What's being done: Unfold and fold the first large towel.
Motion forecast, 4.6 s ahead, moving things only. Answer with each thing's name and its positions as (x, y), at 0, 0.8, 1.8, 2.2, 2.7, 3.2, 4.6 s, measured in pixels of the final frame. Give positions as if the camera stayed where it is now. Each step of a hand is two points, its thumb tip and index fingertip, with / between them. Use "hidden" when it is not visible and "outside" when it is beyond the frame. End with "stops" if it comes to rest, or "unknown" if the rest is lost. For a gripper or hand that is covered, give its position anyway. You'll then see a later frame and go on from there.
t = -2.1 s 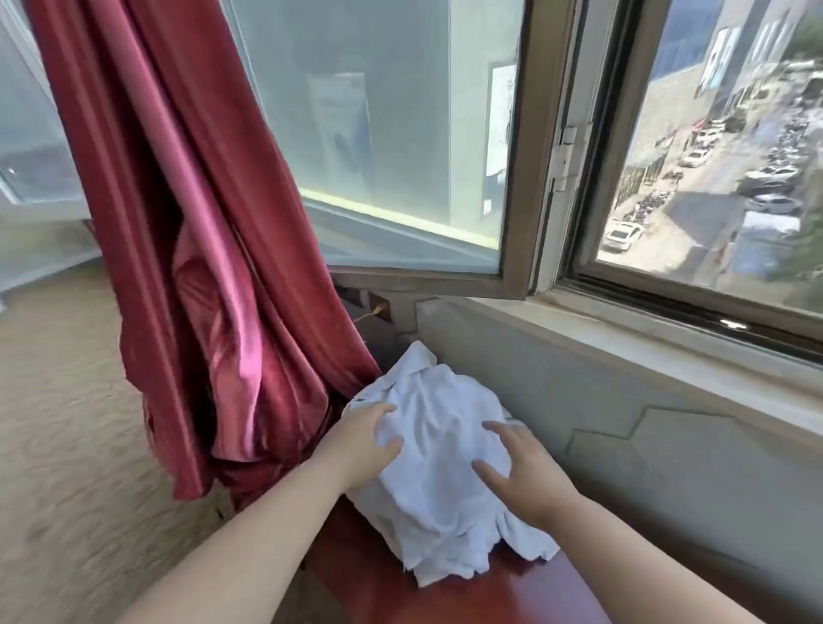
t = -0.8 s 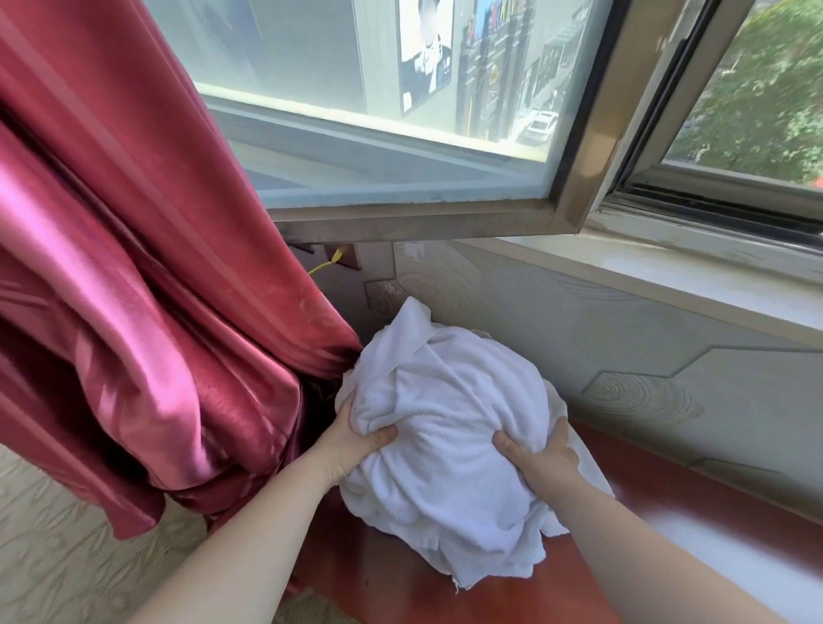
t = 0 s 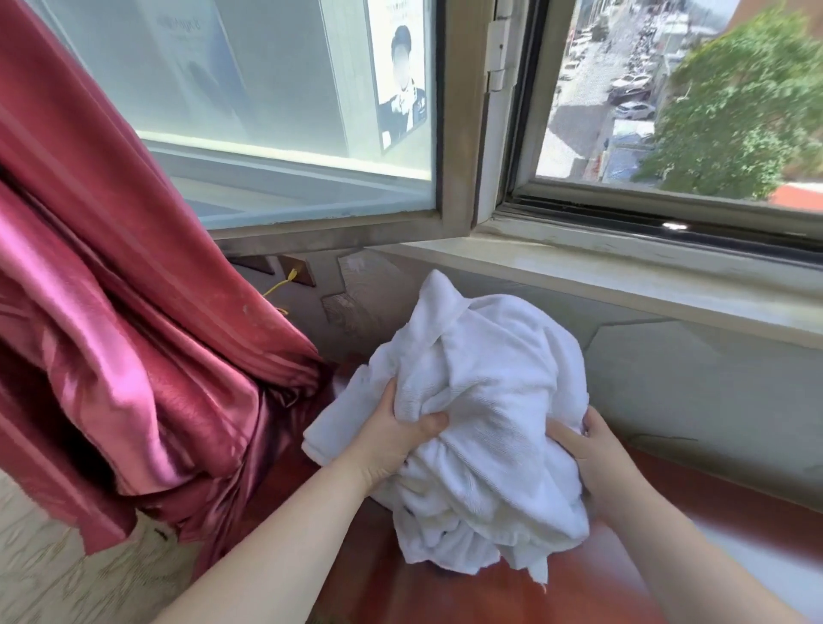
pile of crumpled white towels: (476, 425) (652, 526) (537, 469) (556, 483) stops
large white towel: hidden hidden hidden (576, 468) (725, 517) outside outside
left hand: (448, 412)/(439, 374) (641, 543)/(594, 467) (457, 427)/(437, 403) (537, 425)/(525, 419) (773, 402)/(787, 420) outside outside
right hand: (537, 421)/(548, 407) (740, 560)/(728, 551) (581, 459)/(614, 458) (611, 476)/(632, 460) (783, 469)/(721, 448) outside outside

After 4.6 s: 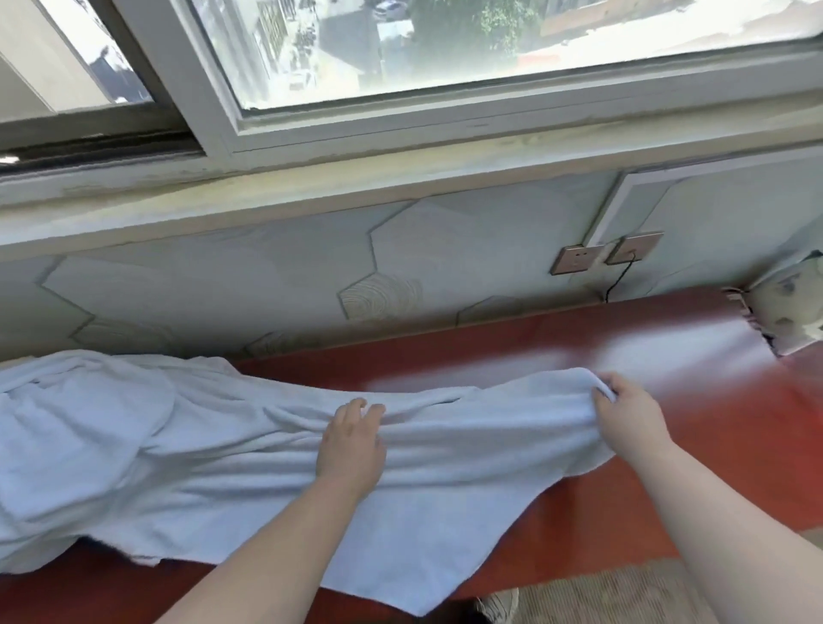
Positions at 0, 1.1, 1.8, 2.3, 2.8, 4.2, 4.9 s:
large white towel: (379, 470) (479, 424) (521, 417) (525, 429) (515, 425) (540, 415) (500, 431)
left hand: (379, 440)/(380, 412) (660, 485)/(652, 488) (590, 385)/(562, 354) (597, 427)/(583, 435) (563, 381)/(559, 380) (611, 524)/(596, 504) (561, 525)/(558, 529)
right hand: (599, 394)/(586, 385) (729, 349)/(697, 330) (671, 353)/(686, 359) (691, 400)/(733, 421) (686, 415)/(677, 417) (699, 526)/(689, 495) (699, 576)/(696, 564)

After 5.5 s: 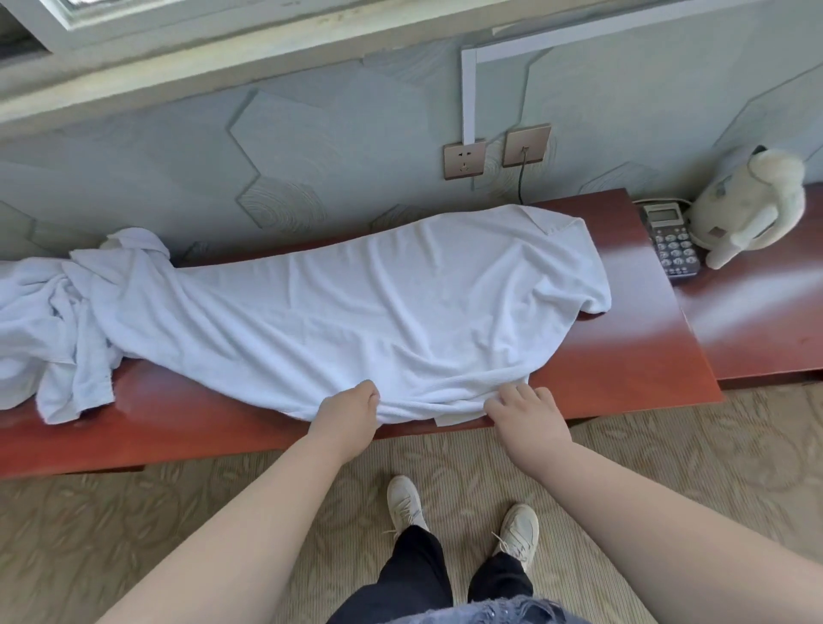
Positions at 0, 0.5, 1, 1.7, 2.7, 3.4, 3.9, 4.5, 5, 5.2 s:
large white towel: (366, 319) (387, 326) (418, 345) (380, 325) (262, 341) (261, 364) (258, 343) (286, 348) (293, 321) (279, 292)
left hand: (370, 397)/(370, 406) (404, 440)/(394, 425) (468, 440)/(456, 431) (254, 367)/(237, 352) (137, 302)/(143, 304) (142, 378)/(132, 389) (110, 438)/(101, 443) (151, 376)/(142, 387) (170, 318)/(169, 333) (180, 320)/(179, 325)
right hand: (523, 446)/(507, 426) (547, 423)/(530, 421) (599, 439)/(584, 439) (357, 349)/(359, 347) (222, 312)/(228, 306) (214, 327)/(222, 315) (271, 252)/(273, 247) (298, 296)/(295, 274) (226, 336)/(231, 331) (193, 294)/(201, 318)

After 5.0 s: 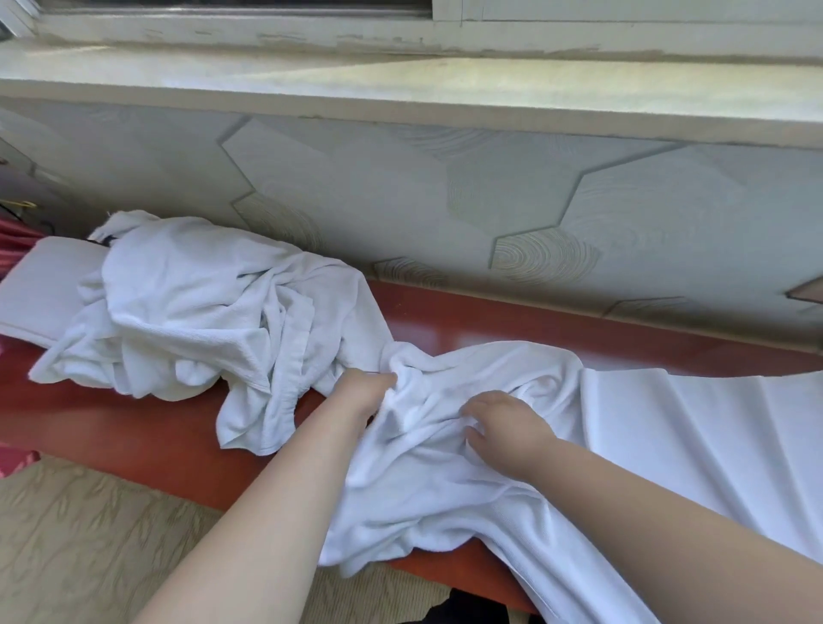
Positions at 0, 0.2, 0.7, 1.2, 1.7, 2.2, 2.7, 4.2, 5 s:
large white towel: (566, 444) (627, 447) (726, 507) outside outside outside outside outside outside
left hand: (396, 374)/(380, 383) (448, 414)/(445, 420) (522, 417)/(541, 382) (776, 431)/(755, 449) outside outside outside outside (673, 395)/(660, 389)
right hand: (465, 426)/(460, 411) (471, 384)/(467, 413) (563, 433)/(540, 440) (745, 466)/(698, 451) outside outside outside outside outside

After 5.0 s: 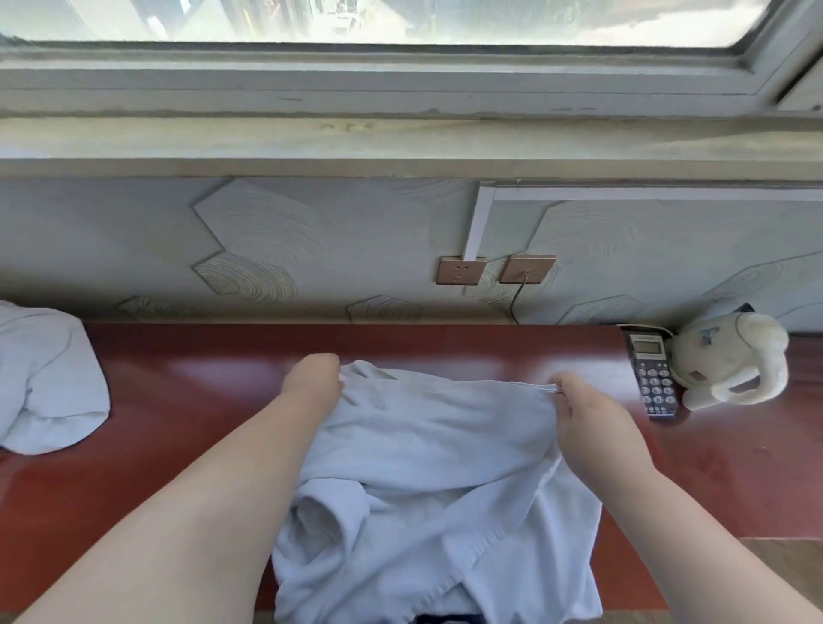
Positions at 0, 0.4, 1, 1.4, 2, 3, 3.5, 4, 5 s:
large white towel: (437, 495) (426, 498) (443, 533) (403, 590) outside outside outside outside outside
left hand: (336, 378)/(335, 375) (280, 386)/(290, 387) (283, 462)/(272, 470) (203, 435)/(207, 434) (8, 588)/(26, 623) outside unknown
right hand: (566, 403)/(550, 396) (561, 398)/(554, 391) (579, 433)/(575, 429) (601, 491)/(594, 473) outside unknown

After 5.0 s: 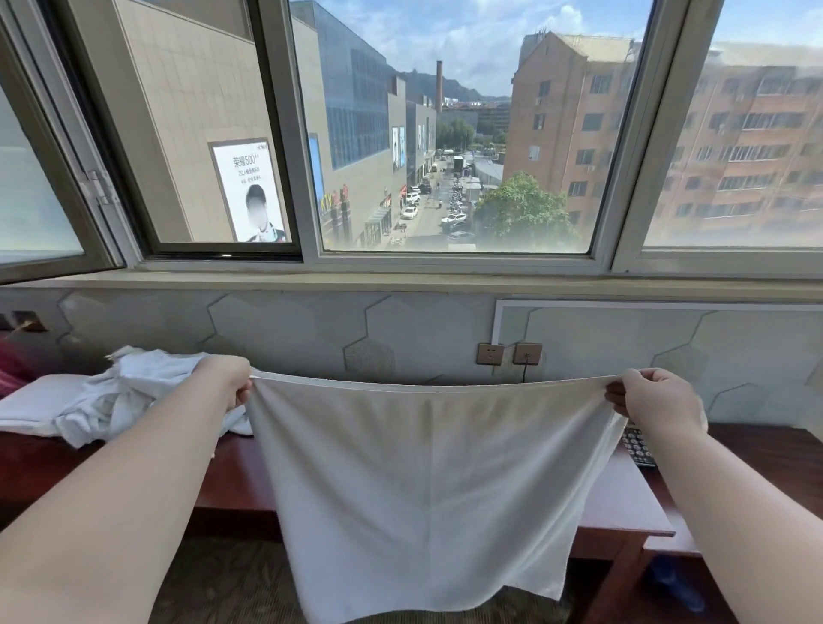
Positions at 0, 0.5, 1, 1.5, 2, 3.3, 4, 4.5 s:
large white towel: (431, 491) (419, 476) (408, 469) (389, 438) (358, 418) (383, 420) (386, 444) (386, 432)
left hand: (235, 381)/(245, 375) (229, 368)/(232, 371) (232, 354)/(237, 352) (190, 302)/(212, 310) (223, 325)/(218, 299) (295, 356)/(291, 342) (343, 424)/(325, 406) (342, 401)/(326, 387)
right hand: (631, 382)/(618, 383) (611, 368)/(608, 371) (609, 345)/(607, 349) (572, 344)/(582, 322) (507, 341)/(542, 316) (462, 356)/(485, 347) (423, 428)/(446, 419) (424, 406)/(446, 397)

